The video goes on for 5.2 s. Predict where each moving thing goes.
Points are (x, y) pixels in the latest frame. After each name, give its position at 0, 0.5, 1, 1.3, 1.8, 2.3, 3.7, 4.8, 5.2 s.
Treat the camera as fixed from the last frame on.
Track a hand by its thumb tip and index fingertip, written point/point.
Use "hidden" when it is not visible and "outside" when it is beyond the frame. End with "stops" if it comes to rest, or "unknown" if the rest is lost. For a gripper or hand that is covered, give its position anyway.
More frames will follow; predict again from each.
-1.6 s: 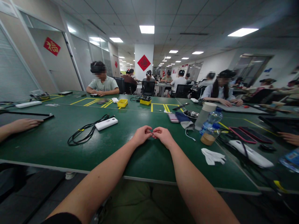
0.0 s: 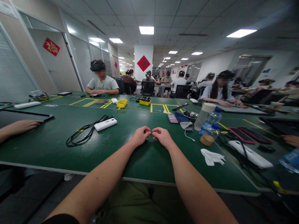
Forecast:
left hand: (150, 133)/(151, 132) (148, 134)/(150, 132) (150, 132)/(151, 131) (151, 133)/(151, 132) (152, 133)/(151, 131) (152, 135)/(152, 130) (127, 123)/(125, 120) (134, 127)/(134, 125) (135, 126)/(136, 125)

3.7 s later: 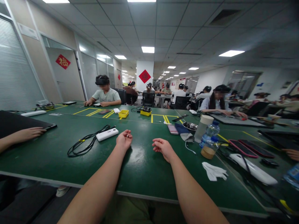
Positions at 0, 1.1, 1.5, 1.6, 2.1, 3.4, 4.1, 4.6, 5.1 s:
left hand: (128, 133)/(127, 130) (135, 137)/(135, 135) (136, 136)/(137, 135) stops
right hand: (155, 143)/(154, 141) (153, 146)/(152, 144) (153, 146)/(152, 144) (153, 146)/(151, 144) (153, 147)/(151, 145) (161, 138)/(160, 138) (157, 141)/(156, 141) (154, 144)/(153, 142) (156, 143)/(155, 140)

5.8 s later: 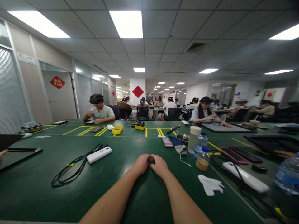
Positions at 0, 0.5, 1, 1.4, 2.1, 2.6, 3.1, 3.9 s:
right hand: (153, 165)/(151, 156) (153, 163)/(153, 162) (153, 159)/(153, 158) stops

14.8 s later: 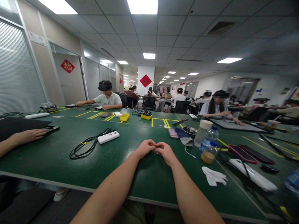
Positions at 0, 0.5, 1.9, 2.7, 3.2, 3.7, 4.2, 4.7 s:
left hand: (156, 149)/(156, 147) (156, 147)/(156, 147) (155, 146)/(154, 145) (155, 146)/(155, 144) (154, 146)/(154, 144) (155, 146)/(154, 144) (151, 141)/(151, 138) (152, 143)/(153, 141)
right hand: (156, 150)/(157, 146) (158, 145)/(159, 144) (161, 141)/(160, 142) (159, 143)/(160, 143) (157, 147)/(159, 142) stops

